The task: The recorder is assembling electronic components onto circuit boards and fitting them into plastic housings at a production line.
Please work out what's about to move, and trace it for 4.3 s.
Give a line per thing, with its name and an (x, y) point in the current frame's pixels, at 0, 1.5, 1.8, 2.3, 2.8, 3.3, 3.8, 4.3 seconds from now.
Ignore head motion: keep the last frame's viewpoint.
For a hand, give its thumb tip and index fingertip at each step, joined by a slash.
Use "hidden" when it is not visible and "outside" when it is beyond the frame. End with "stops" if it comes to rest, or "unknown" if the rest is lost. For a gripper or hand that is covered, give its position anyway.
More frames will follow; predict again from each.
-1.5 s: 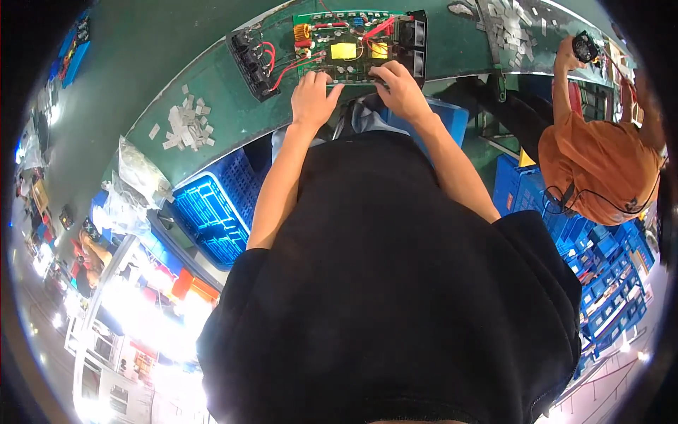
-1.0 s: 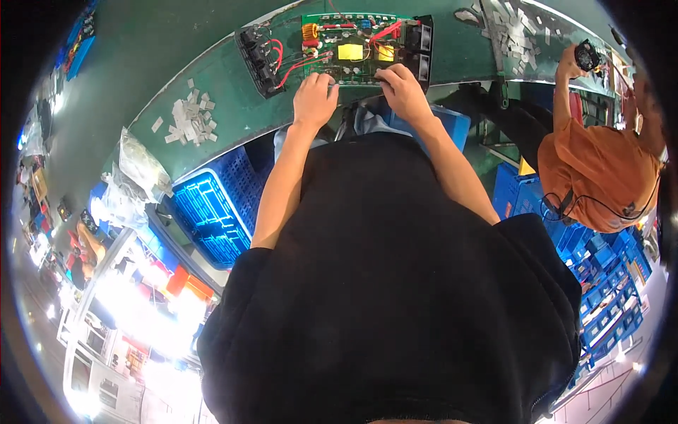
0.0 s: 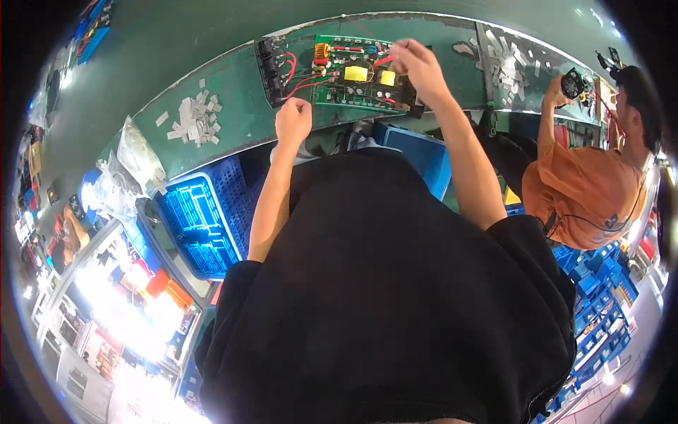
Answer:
small gray insulating pad: hidden hidden hidden hidden (343, 91) (340, 114) (341, 106) (333, 106)
left hand: (311, 101)/(308, 104) (315, 70)/(315, 68) (313, 56)/(312, 55) (335, 76)/(334, 66) (342, 97)/(343, 93) (334, 113)/(339, 117) (339, 109)/(341, 111) (322, 101)/(334, 112)
right hand: (395, 49)/(390, 52) (375, 66)/(379, 63) (384, 41)/(380, 41) (342, 86)/(342, 75) (354, 96)/(351, 86) (348, 113)/(346, 108) (345, 98)/(352, 99) (344, 99)/(350, 98)

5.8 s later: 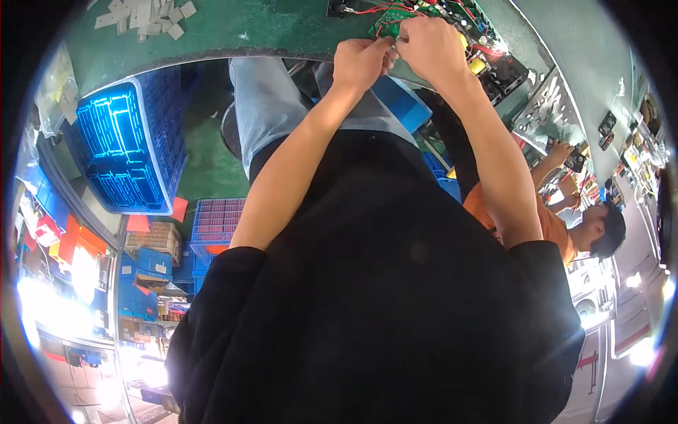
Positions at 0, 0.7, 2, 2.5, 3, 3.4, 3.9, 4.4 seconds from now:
small gray insulating pad: hidden hidden hidden hidden hidden hidden (434, 61) (407, 51)
left hand: (391, 40)/(394, 58) (388, 55)/(383, 72) (451, 42)/(440, 32) (473, 28)/(456, 36) (436, 67)/(429, 60) (454, 56)/(448, 47) (426, 64)/(423, 54) (383, 70)/(399, 50)
right hand: (405, 42)/(411, 39) (475, 79)/(482, 69) (475, 53)/(480, 33) (457, 58)/(455, 52) (465, 52)/(462, 50) (482, 59)/(472, 55) (445, 78)/(445, 67) (430, 54)/(432, 52)

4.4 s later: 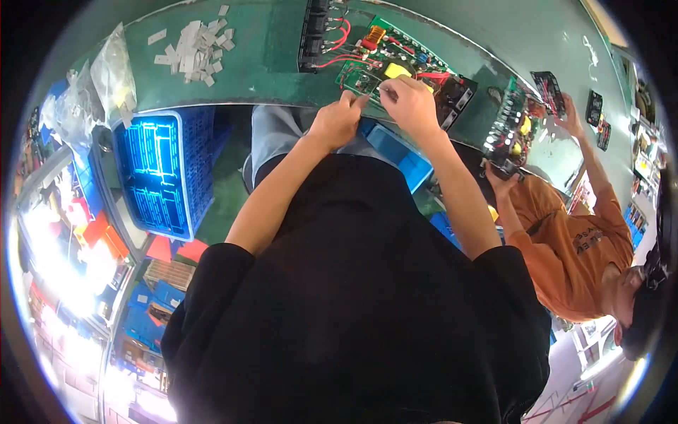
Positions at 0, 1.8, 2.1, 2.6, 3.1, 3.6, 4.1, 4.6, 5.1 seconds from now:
green circuit board assembly with black end panels: (400, 74) (400, 74) (400, 75) (383, 70) (444, 48) (552, 102) (524, 124) (520, 106) (520, 106)
green circuit board assembly with black end panels: (515, 125) (515, 125) (515, 125) (515, 125) (515, 125) (515, 125) (515, 125) (510, 128) (501, 123)
left hand: (357, 113)/(367, 96) (349, 113)/(361, 90) (352, 96)/(350, 92) (311, 78)/(310, 77) (293, 78)/(294, 76) (245, 87)/(247, 86) (208, 128)/(210, 126) (227, 127)/(230, 127) (226, 128)/(229, 128)
right hand: (387, 92)/(387, 90) (412, 79)/(428, 64) (459, 83)/(468, 86) (427, 107)/(428, 110) (486, 121)/(481, 121) (554, 149)/(549, 147) (524, 153)/(516, 155) (473, 133)/(459, 137) (474, 141)/(470, 136)

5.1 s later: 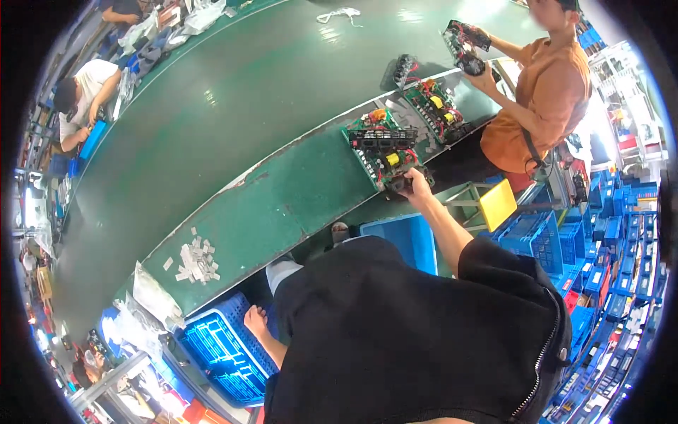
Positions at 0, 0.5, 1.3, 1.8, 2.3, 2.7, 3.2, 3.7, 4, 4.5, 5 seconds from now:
green circuit board assembly with black end panels: (383, 146) (312, 178) (287, 189) (288, 201) (283, 195) (305, 178) (285, 200) stops
long gray insulating strip with holes: hidden hidden hidden hidden hidden hidden hidden hidden hidden (185, 244) (169, 250)
left hand: (255, 304)/(257, 303) (231, 248)/(230, 247) (197, 312)/(196, 312) (268, 231)/(251, 220) (213, 185)/(218, 188) (223, 262)/(223, 262) (183, 315)/(178, 321) (186, 322)/(184, 322) (195, 264)/(192, 262) (182, 239)/(181, 239) (159, 251)/(155, 252)
right hand: (407, 172)/(404, 171) (361, 198)/(362, 199) (331, 190)/(339, 195) (325, 202)/(329, 202) (326, 198)/(332, 196) (351, 180)/(357, 171) (282, 240)/(280, 233) (277, 256)/(275, 251) (271, 268)/(268, 264) (306, 264)/(305, 259) (316, 256)/(315, 251)

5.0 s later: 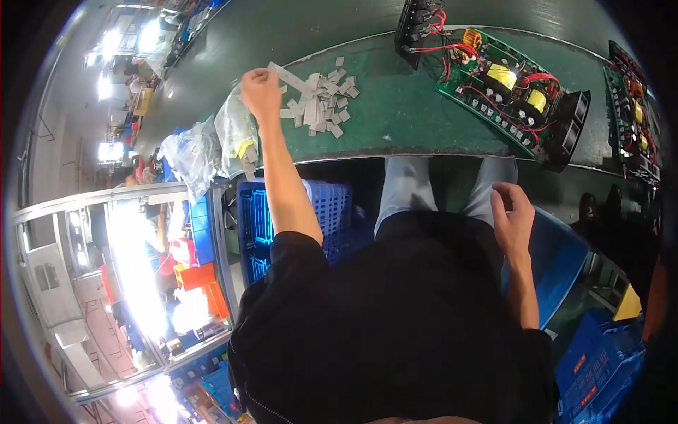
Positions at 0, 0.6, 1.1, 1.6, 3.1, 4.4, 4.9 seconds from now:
long gray insulating strip with holes: (288, 77) (408, 138) (474, 154) (495, 119) (494, 115) (494, 123) (494, 123)
left hand: (273, 71)/(267, 71) (379, 131)/(379, 121) (450, 142)/(450, 139) (466, 105)/(463, 101) (500, 119)/(453, 87) (318, 114)/(306, 118) (295, 104)/(295, 105)
right hand: (497, 193)/(498, 186) (430, 165)/(438, 124) (506, 177)/(501, 163) (524, 147)/(529, 144) (514, 127)/(565, 116) (527, 178)/(561, 174) (521, 190)/(548, 181)

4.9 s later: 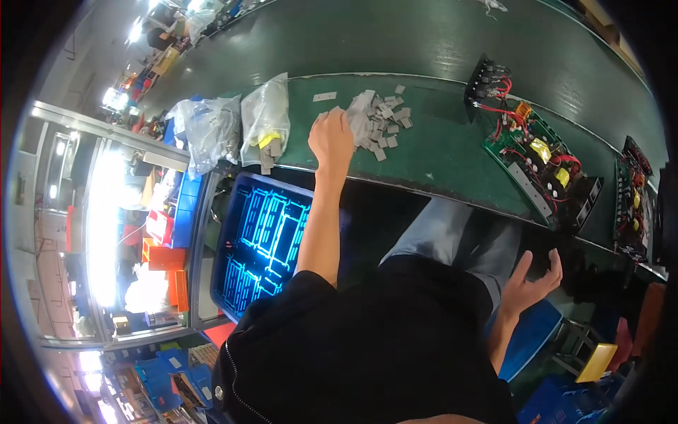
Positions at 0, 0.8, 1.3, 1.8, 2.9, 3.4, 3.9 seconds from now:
gray insulating strip with holes: hidden (328, 118) (332, 121) (502, 226) (572, 158) (567, 161) (566, 163)
left hand: (346, 114)/(344, 116) (328, 115)/(317, 114) (332, 120)/(323, 118) (503, 229)/(503, 220) (557, 154)/(566, 149) (552, 154)/(561, 152) (551, 157)/(556, 154)
right hand: (534, 252)/(558, 248) (488, 236)/(494, 228) (494, 237)/(500, 231) (502, 239)/(504, 218) (583, 178)/(586, 166) (579, 181)/(580, 172) (582, 189)/(580, 172)

